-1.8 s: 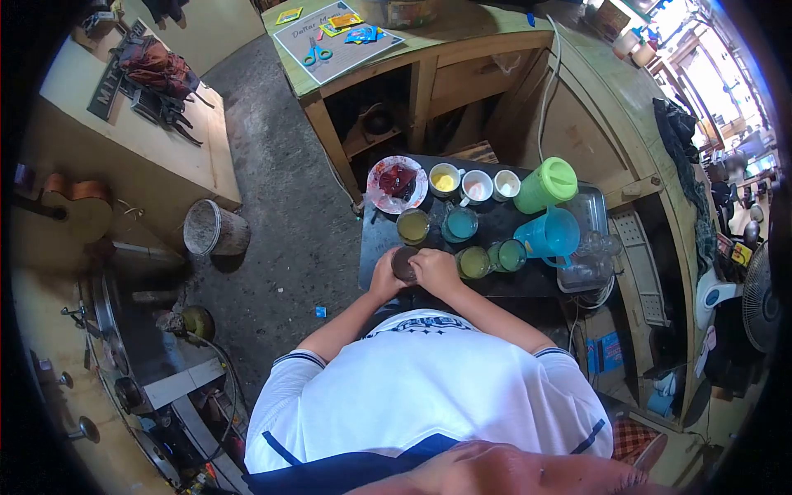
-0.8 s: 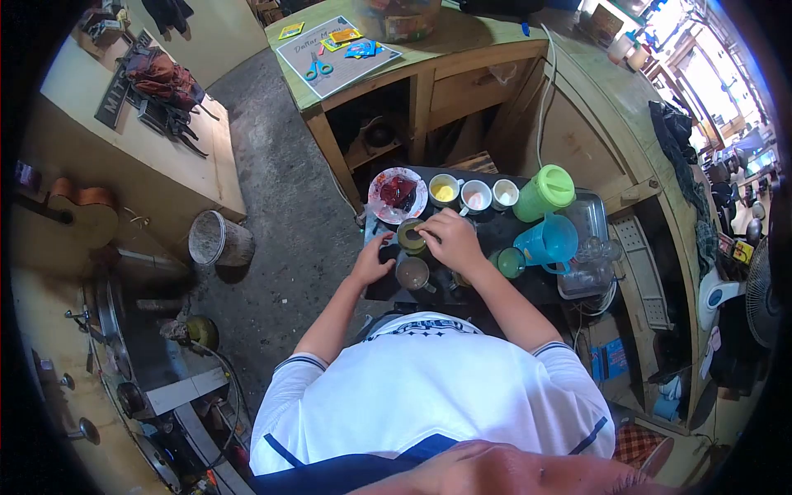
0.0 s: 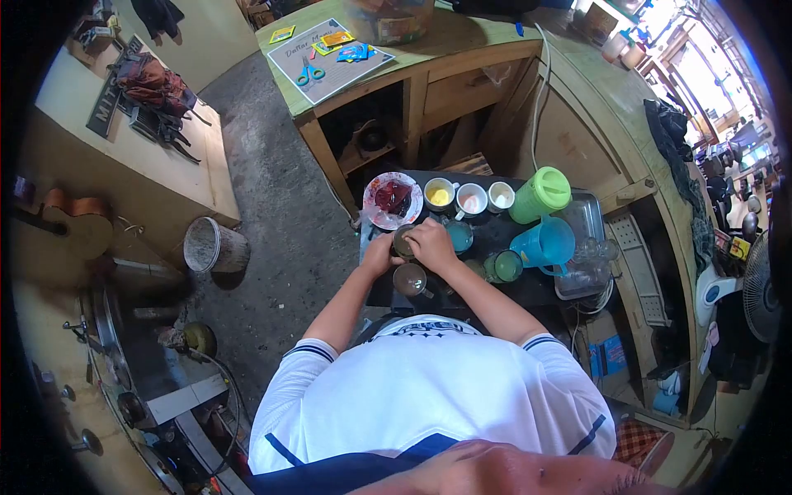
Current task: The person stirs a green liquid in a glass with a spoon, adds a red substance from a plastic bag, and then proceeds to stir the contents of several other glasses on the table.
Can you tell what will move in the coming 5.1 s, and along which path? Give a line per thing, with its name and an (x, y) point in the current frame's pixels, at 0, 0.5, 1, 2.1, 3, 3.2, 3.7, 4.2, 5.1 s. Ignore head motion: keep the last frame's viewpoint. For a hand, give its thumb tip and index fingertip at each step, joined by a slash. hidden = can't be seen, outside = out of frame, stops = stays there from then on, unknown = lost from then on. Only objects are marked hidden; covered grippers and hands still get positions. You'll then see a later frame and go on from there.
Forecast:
metal spoon: (405, 236) (408, 238) (405, 236) (406, 233) (438, 227) (473, 225) (457, 236) stops
right hand: (408, 240)/(409, 236) (412, 239)/(412, 236) (410, 238)/(410, 236) (409, 233)/(409, 230) (456, 229)/(454, 227) (483, 226)/(481, 224) (456, 239)/(458, 238) (460, 234)/(461, 234) (464, 233)/(465, 232)

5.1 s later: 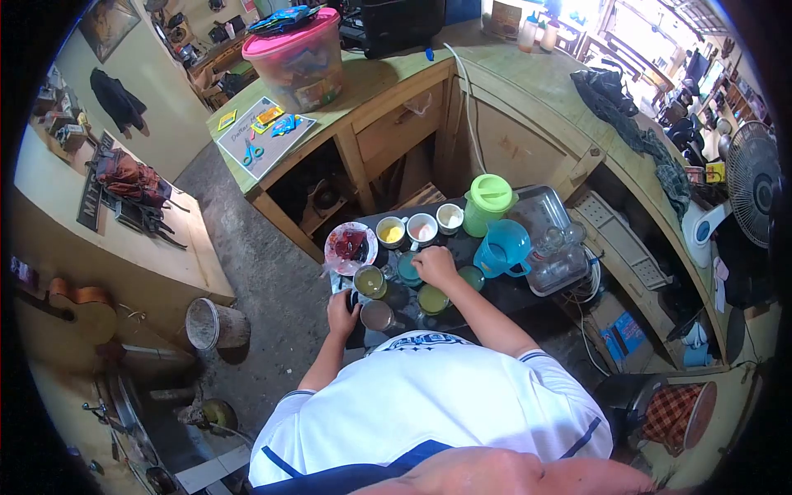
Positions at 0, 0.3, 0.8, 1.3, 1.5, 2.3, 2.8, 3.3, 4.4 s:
metal spoon: (413, 262) (410, 263) (408, 262) (409, 261) (413, 264) (465, 278) stops
left hand: (362, 305)/(350, 289) (370, 311)/(367, 299) stops
right hand: (413, 260)/(414, 260) (413, 265)/(414, 264) (411, 267)/(413, 267) (413, 263)/(414, 263) (417, 265)/(417, 263) (467, 283)/(467, 283) (471, 276)/(471, 275) stops

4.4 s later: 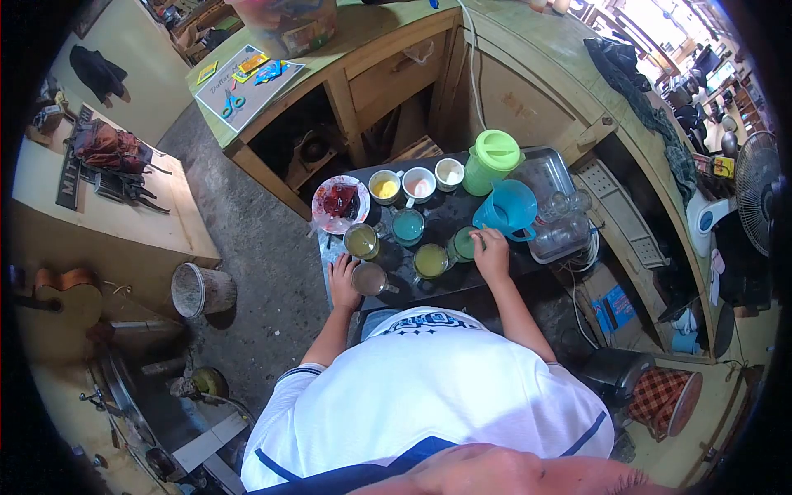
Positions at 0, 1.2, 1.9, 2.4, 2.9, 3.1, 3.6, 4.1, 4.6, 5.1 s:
metal spoon: (470, 236) (471, 234) (462, 232) (427, 261) stops
right hand: (475, 237)/(473, 237) (476, 234)/(474, 235) (482, 234)/(480, 233) (430, 265)/(430, 264) (431, 258)/(432, 257) stops

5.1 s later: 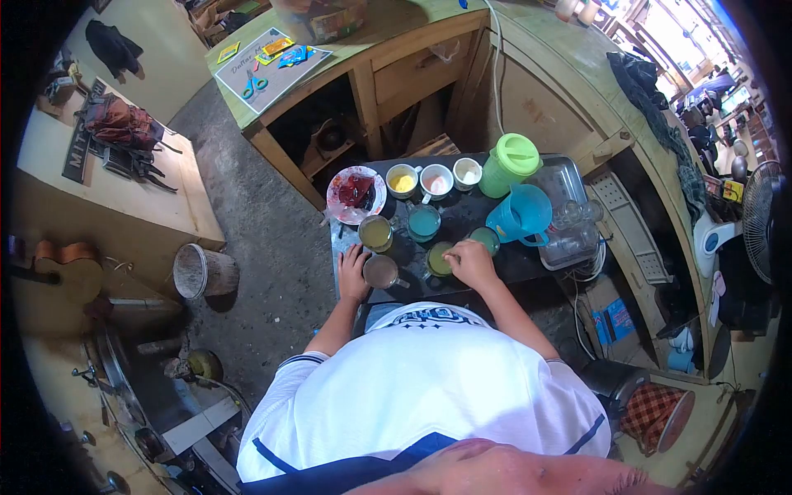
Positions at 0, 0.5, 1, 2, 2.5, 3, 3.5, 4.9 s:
metal spoon: (444, 256) (442, 253) (450, 245) (418, 215) (424, 215) (422, 218) (421, 211) (365, 227)
right hand: (449, 255)/(449, 253) (446, 256)/(445, 255) (459, 243)/(458, 239) (422, 218)/(423, 216) (425, 215)/(425, 214) (425, 216)/(426, 215) (424, 216)/(426, 215) (370, 231)/(373, 227)

